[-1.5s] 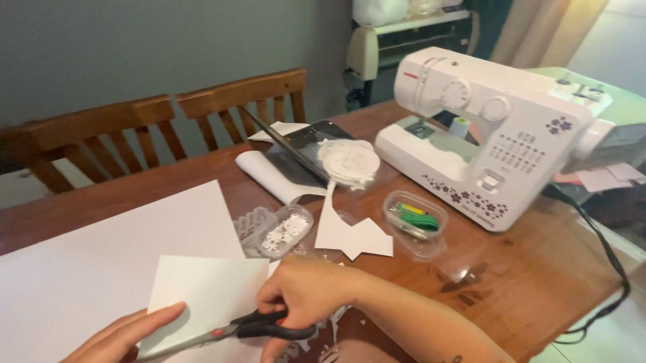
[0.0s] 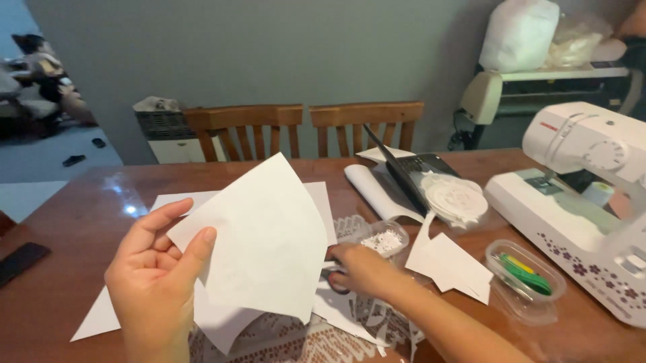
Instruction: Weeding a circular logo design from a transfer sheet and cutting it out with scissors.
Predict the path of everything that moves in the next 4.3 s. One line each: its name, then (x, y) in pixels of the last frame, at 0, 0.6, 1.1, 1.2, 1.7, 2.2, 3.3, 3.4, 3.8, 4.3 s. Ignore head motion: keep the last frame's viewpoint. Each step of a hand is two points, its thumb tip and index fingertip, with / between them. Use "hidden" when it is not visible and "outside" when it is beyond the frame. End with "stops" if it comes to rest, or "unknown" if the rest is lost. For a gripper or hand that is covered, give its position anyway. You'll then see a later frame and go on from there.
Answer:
cut piece of white transfer sheet: (257, 242) (248, 232) (332, 261) (337, 261) (315, 229) (331, 250) (328, 298) (328, 293) (320, 291) (312, 269)
black-handled scissors: (331, 270) hidden hidden hidden hidden hidden (228, 276) (228, 276) hidden hidden
thin dark tweezers: hidden hidden outside outside outside outside hidden hidden outside (389, 263)
left hand: (212, 232)/(190, 203) (184, 222)/(166, 196) (280, 251)/(265, 200) (285, 253)/(267, 198) (265, 233)/(238, 191) (276, 242)/(265, 210) (310, 264)/(316, 255) (306, 260)/(306, 230) (294, 256)/(299, 221) (299, 259)/(293, 227)
right hand: (335, 276)/(331, 260) (296, 226)/(269, 228) (385, 245)/(390, 253) (395, 242)/(391, 252) (407, 252)/(395, 247) (424, 231)/(421, 229) outside/(377, 343) outside/(383, 355) outside (393, 279)/(395, 283)

